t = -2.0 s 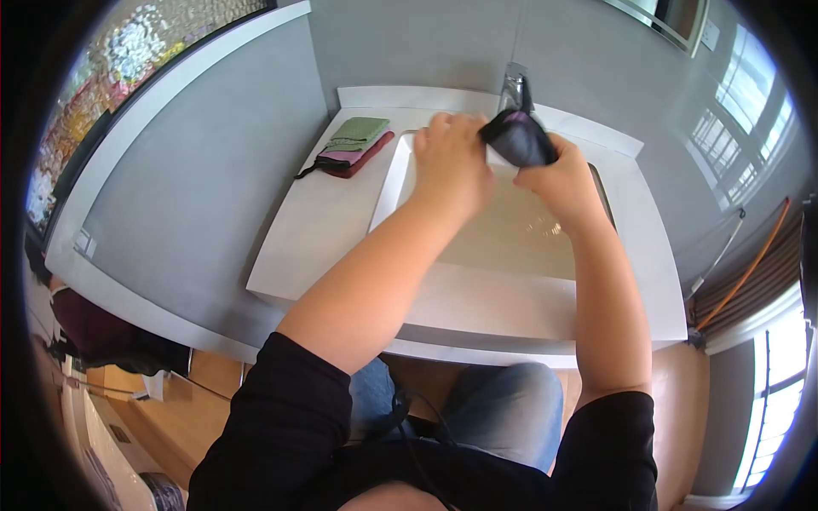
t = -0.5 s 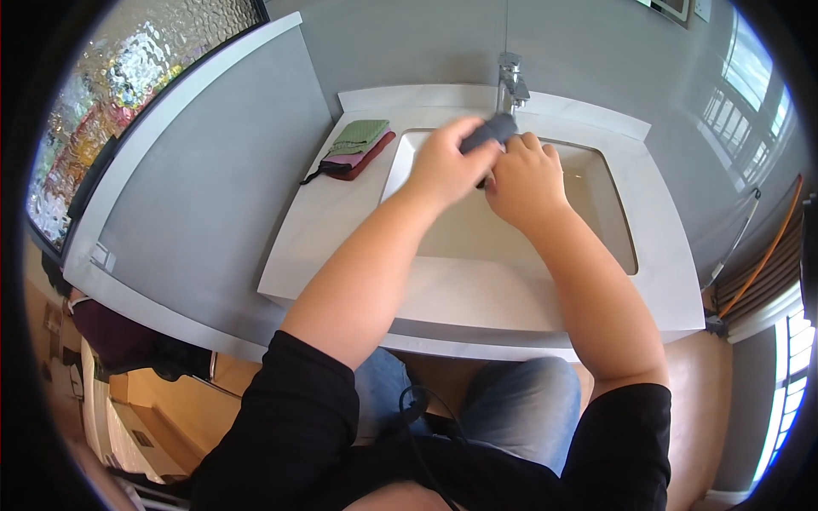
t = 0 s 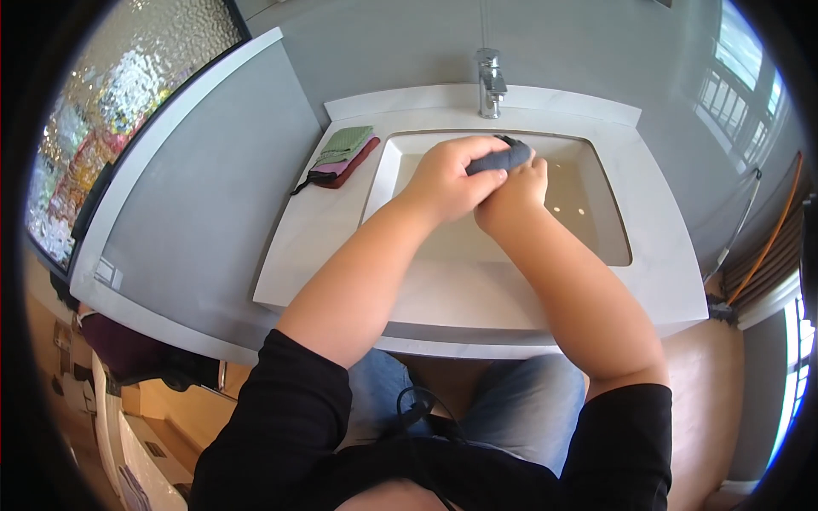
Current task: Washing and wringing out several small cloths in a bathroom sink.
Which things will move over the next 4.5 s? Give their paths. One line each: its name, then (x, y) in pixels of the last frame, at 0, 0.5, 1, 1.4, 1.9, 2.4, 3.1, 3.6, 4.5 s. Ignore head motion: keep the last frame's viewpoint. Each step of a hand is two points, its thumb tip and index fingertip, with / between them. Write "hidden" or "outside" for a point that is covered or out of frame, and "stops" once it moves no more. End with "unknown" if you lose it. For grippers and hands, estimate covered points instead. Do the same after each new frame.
dark gray cloth: (501, 157) (493, 149) (512, 152) (531, 201) (507, 163) (505, 175) (558, 205) (346, 320) (268, 395)
left hand: (499, 177)/(510, 157) (483, 143)/(487, 128) (519, 176)/(518, 143) (516, 215)/(534, 195) (496, 145)/(512, 145) (492, 157)/(494, 169) (536, 228)/(568, 198) (337, 341)/(329, 290) (256, 396)/(264, 392)
right hand: (493, 193)/(497, 173) (548, 85)/(495, 97) (549, 97)/(490, 95) (593, 84)/(524, 69) (596, 89)/(531, 70) (508, 116)/(503, 89) (519, 129)/(514, 114) (516, 138)/(513, 132) (516, 391)/(501, 384)

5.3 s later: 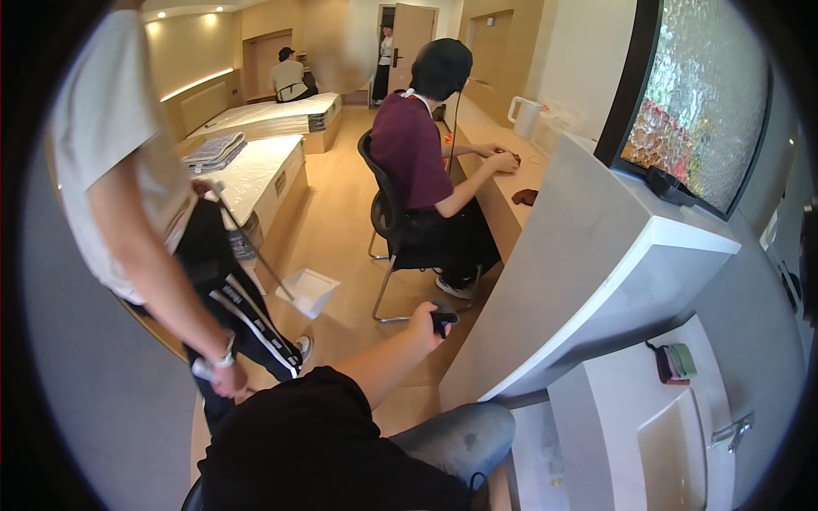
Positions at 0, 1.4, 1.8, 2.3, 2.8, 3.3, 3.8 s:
green textured cloth: (683, 359) (683, 359) (683, 359) (676, 349) (701, 372) (656, 461) (652, 475)
left hand: (434, 303)/(440, 308) (428, 319)/(434, 322) (469, 368)/(467, 375) (692, 395)/(695, 383) (702, 378)/(708, 373) (664, 429)/(673, 413) (642, 466)/(656, 457)
right hand: outside outside outside (701, 441)/(697, 442) (685, 460)/(685, 459) (673, 467)/(677, 467) (641, 501)/(654, 490)

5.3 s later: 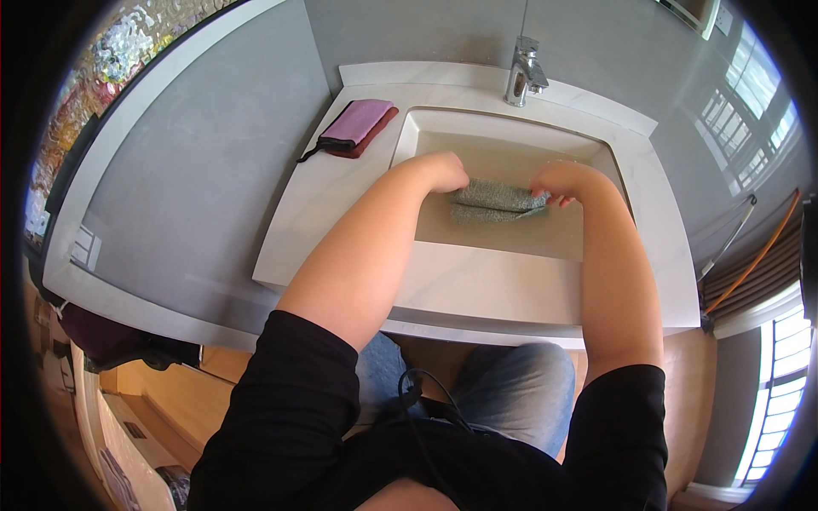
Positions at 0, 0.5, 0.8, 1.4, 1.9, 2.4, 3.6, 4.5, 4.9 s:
green textured cloth: (498, 201) (502, 142) (506, 157) (502, 172) (506, 162) (499, 171) (503, 144) (496, 163) (497, 164)
left hand: (458, 186)/(458, 184) (468, 118)/(472, 110) (475, 148)/(478, 141) (458, 210)/(464, 199) (471, 128)/(465, 127) (466, 155)/(460, 152) (467, 139)/(464, 136) (447, 131)/(454, 140) (501, 132)/(497, 128)
right hand: (537, 191)/(534, 190) (550, 118)/(547, 115) (545, 152)/(544, 153) (544, 220)/(542, 212) (548, 138)/(552, 138) (533, 166)/(533, 165) (546, 148)/(548, 150) (546, 134)/(541, 135) (516, 130)/(508, 126)

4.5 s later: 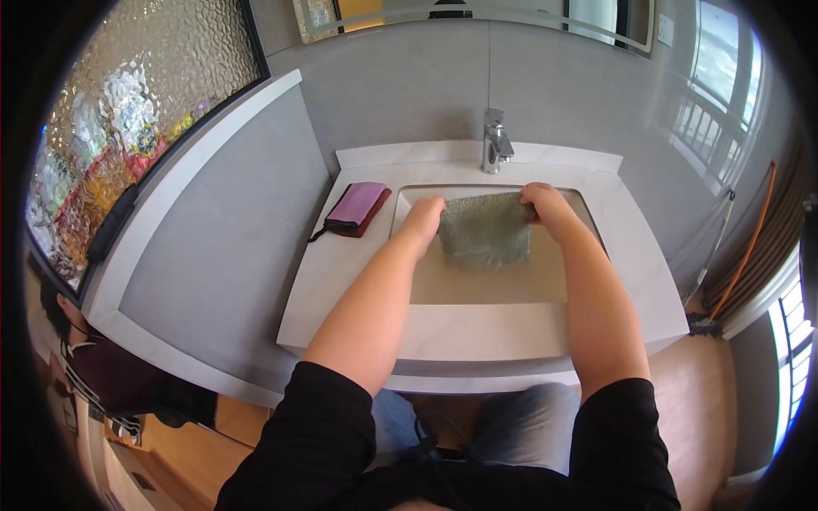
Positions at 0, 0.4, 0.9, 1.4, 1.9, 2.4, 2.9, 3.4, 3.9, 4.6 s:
green textured cloth: (486, 227) (485, 229) (474, 241) (474, 230) (490, 229) (492, 226) (471, 222) (481, 228) (475, 221) (463, 220)
left hand: (439, 205)/(446, 212) (483, 202)/(480, 198) (484, 214)/(470, 194) (474, 198)/(470, 190) (468, 195)/(467, 190) (484, 213)/(463, 189) (462, 206)/(447, 174) (465, 231)/(465, 207) (466, 206)/(464, 200) (453, 195)/(464, 202)
right hand: (523, 195)/(520, 197) (495, 198)/(489, 196) (495, 211)/(483, 204) (495, 195)/(490, 189) (503, 187)/(494, 185) (517, 180)/(511, 176) (491, 207)/(497, 197) (492, 218)/(491, 207) (486, 204)/(487, 206) (476, 234)/(469, 214)

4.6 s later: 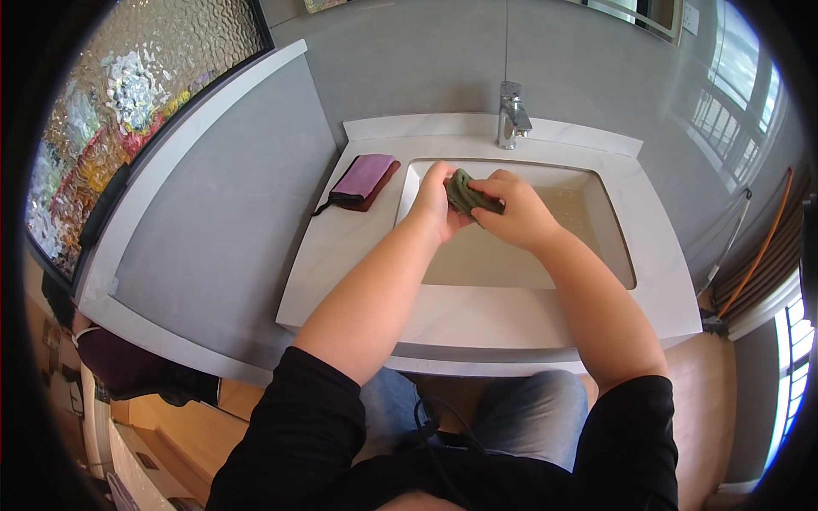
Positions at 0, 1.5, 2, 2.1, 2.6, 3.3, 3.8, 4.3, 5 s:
green textured cloth: (469, 195) (489, 202) (509, 229) (501, 225) (491, 205) (480, 205) (512, 185) (501, 218) (481, 206)
left hand: (459, 168)/(471, 176) (488, 185)/(481, 199) (500, 225)/(530, 195) (492, 229)/(514, 207) (475, 218)/(477, 215) (475, 229)/(473, 225) (491, 218)/(521, 187) (487, 220)/(490, 215) (481, 232)/(478, 235)
right hand: (483, 211)/(476, 190) (481, 216)/(485, 218) (500, 241)/(512, 235) (501, 250)/(511, 240) (501, 216)/(496, 212) (485, 204)/(486, 195) (506, 208)/(513, 211) (498, 249)/(507, 239) (486, 212)/(488, 203)

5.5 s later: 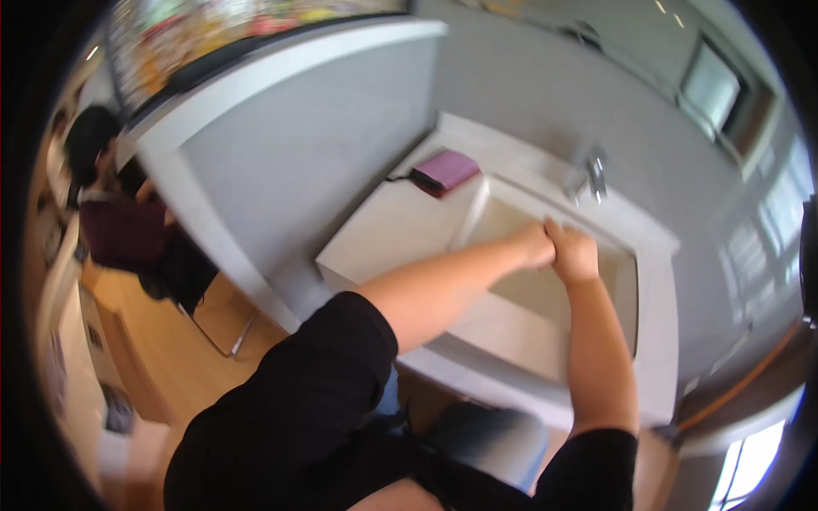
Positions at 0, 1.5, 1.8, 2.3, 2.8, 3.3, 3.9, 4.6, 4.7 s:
green textured cloth: hidden (180, 174) (206, 153) hidden hidden hidden hidden hidden hidden
purple and black cloth: (444, 170) (444, 170) (444, 170) (444, 170) (447, 157) (610, 218) (551, 250) (567, 226) (571, 226)
left hand: (550, 251)/(547, 259) (159, 197)/(175, 196) (211, 255)/(223, 260) (275, 357)/(278, 363) (333, 382)/(342, 387) (563, 199)/(556, 180) (547, 206)/(539, 200) (551, 180)/(547, 171) (552, 180)/(547, 171)
right hand: (546, 243)/(545, 223) (578, 305)/(580, 305) (573, 308)/(579, 307) (457, 214)/(459, 196) (478, 144)/(476, 143) (630, 171)/(622, 169) (579, 242)/(579, 241) (631, 203)/(626, 206) (627, 206)/(625, 208)

